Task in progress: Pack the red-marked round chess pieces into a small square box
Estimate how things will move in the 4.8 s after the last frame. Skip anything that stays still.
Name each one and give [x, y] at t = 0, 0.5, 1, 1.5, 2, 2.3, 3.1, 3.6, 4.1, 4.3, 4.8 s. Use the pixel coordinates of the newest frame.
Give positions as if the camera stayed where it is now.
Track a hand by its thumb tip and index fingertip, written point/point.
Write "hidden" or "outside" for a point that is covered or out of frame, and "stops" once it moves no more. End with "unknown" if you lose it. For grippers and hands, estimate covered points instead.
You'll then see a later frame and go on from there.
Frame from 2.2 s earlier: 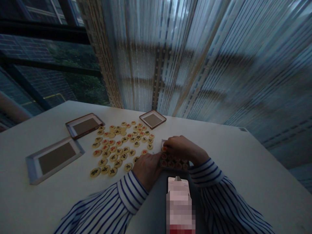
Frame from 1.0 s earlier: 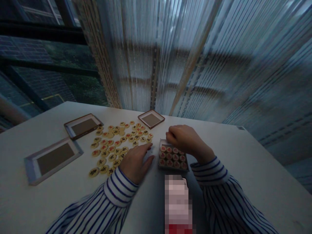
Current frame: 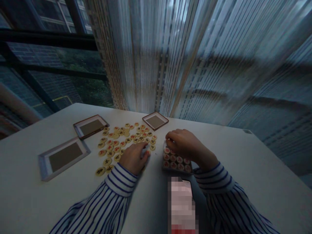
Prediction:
round chess piece with red character: [148, 153] [147, 152] [150, 148] [152, 145] [154, 144] [155, 145] [155, 144] [156, 145] stops
left hand: [147, 152]/[147, 145] [147, 154]/[148, 146] [151, 150]/[150, 143] [154, 148]/[150, 139] [155, 149]/[152, 140] [155, 149]/[152, 140] [153, 145]/[149, 139] [154, 146]/[151, 141] [154, 146]/[152, 143] stops
right hand: [168, 140]/[168, 141] [164, 145]/[162, 142] [164, 145]/[161, 141] [160, 147]/[155, 143] [158, 147]/[154, 143] [158, 148]/[154, 143] [157, 149]/[154, 142] [155, 150]/[155, 143] [156, 148]/[156, 145] stops

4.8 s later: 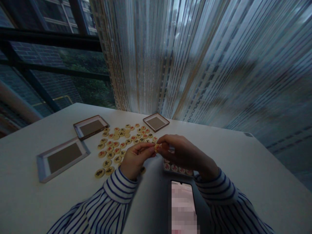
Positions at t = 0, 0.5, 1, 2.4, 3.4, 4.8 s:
round chess piece with red character: [158, 148] [162, 144] [169, 141] [169, 146] stops
left hand: [156, 149]/[154, 145] [155, 147]/[154, 145] [156, 146]/[154, 147] [162, 167]/[164, 157] stops
right hand: [159, 150]/[157, 148] [162, 148]/[159, 142] [168, 144]/[168, 140] [170, 147]/[169, 145] [171, 146]/[170, 144] [170, 147]/[171, 147]

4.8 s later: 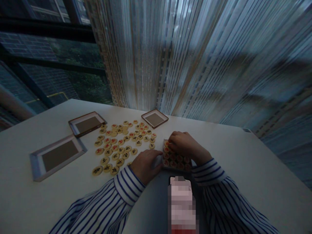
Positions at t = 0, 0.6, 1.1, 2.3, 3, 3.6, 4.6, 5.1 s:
left hand: [160, 164]/[162, 155] [160, 165]/[163, 155] [161, 166]/[163, 155] [160, 161]/[161, 159] [154, 151]/[156, 151] [153, 131]/[153, 132] [156, 136]/[153, 133] [157, 135]/[155, 134]
right hand: [169, 143]/[170, 143] [169, 143]/[170, 143] [173, 140]/[172, 140] [172, 135]/[173, 137] [172, 134]/[171, 136] [172, 134]/[171, 136] [172, 133]/[170, 132] [172, 133]/[170, 131]

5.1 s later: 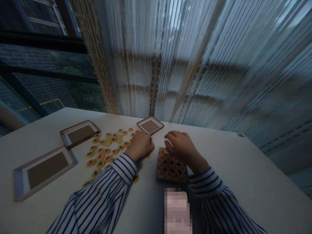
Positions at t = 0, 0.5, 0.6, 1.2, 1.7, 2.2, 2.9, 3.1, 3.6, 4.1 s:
round chess piece with red character: hidden [156, 138] [157, 137] [162, 137] [166, 137] [164, 142] [159, 150] [159, 149] [162, 148] [168, 149]
left hand: [152, 143]/[150, 142] [158, 140]/[159, 136] [158, 139]/[161, 134] [165, 142]/[166, 134] [168, 143]/[169, 136] [163, 143]/[164, 136] [158, 151]/[158, 146] [158, 151]/[158, 146] [156, 149]/[156, 147] [159, 159]/[158, 152]
right hand: [166, 141]/[164, 139] [167, 141]/[164, 138] [167, 141]/[164, 138] [166, 141]/[163, 137] [168, 141]/[165, 138] [166, 145]/[164, 141] [162, 152]/[159, 149] [161, 153]/[159, 149] [164, 151]/[162, 147] [168, 150]/[168, 147]

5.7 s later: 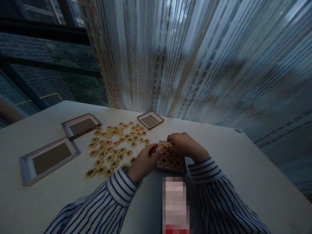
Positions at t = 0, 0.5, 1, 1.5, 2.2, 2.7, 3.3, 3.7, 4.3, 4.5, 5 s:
left hand: [161, 152]/[161, 146] [162, 152]/[161, 147] [163, 153]/[164, 148] [163, 153]/[164, 147] [162, 154]/[164, 147] [158, 154]/[159, 147] [157, 156]/[158, 147] [156, 156]/[158, 147] [152, 148]/[154, 143] [150, 145]/[151, 139] [132, 135]/[130, 138]
right hand: [170, 146]/[169, 143] [172, 145]/[170, 143] [171, 146]/[169, 144] [171, 146]/[168, 145] [171, 146]/[167, 145] [175, 142]/[170, 139] [176, 142]/[174, 143] [176, 142]/[174, 144] [171, 137]/[172, 140] [170, 137]/[171, 140] [166, 139]/[166, 141]

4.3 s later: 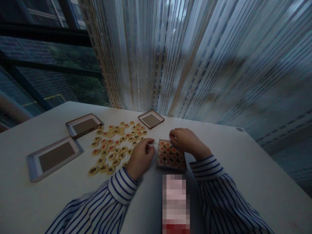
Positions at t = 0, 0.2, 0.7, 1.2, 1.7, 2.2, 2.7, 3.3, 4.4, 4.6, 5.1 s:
round chess piece with red character: hidden hidden hidden hidden hidden [126, 136] [126, 136] [124, 135] [119, 141] [122, 145] [122, 148]
left hand: [152, 147]/[154, 141] [150, 143]/[151, 138] [132, 134]/[131, 136] [104, 129]/[108, 129] [101, 129]/[105, 127] [105, 131]/[105, 126] [107, 132]/[106, 126] [109, 132]/[107, 127] [123, 137]/[130, 140] [126, 142]/[132, 142] [127, 143]/[131, 143]
right hand: [171, 136]/[172, 139] [170, 136]/[171, 138] [166, 138]/[166, 140] [158, 142]/[158, 145] [145, 144]/[143, 140] [130, 142]/[130, 134] [125, 141]/[126, 132] [126, 138]/[127, 136] [123, 145]/[128, 141] [125, 148]/[132, 144] [131, 153]/[134, 150]

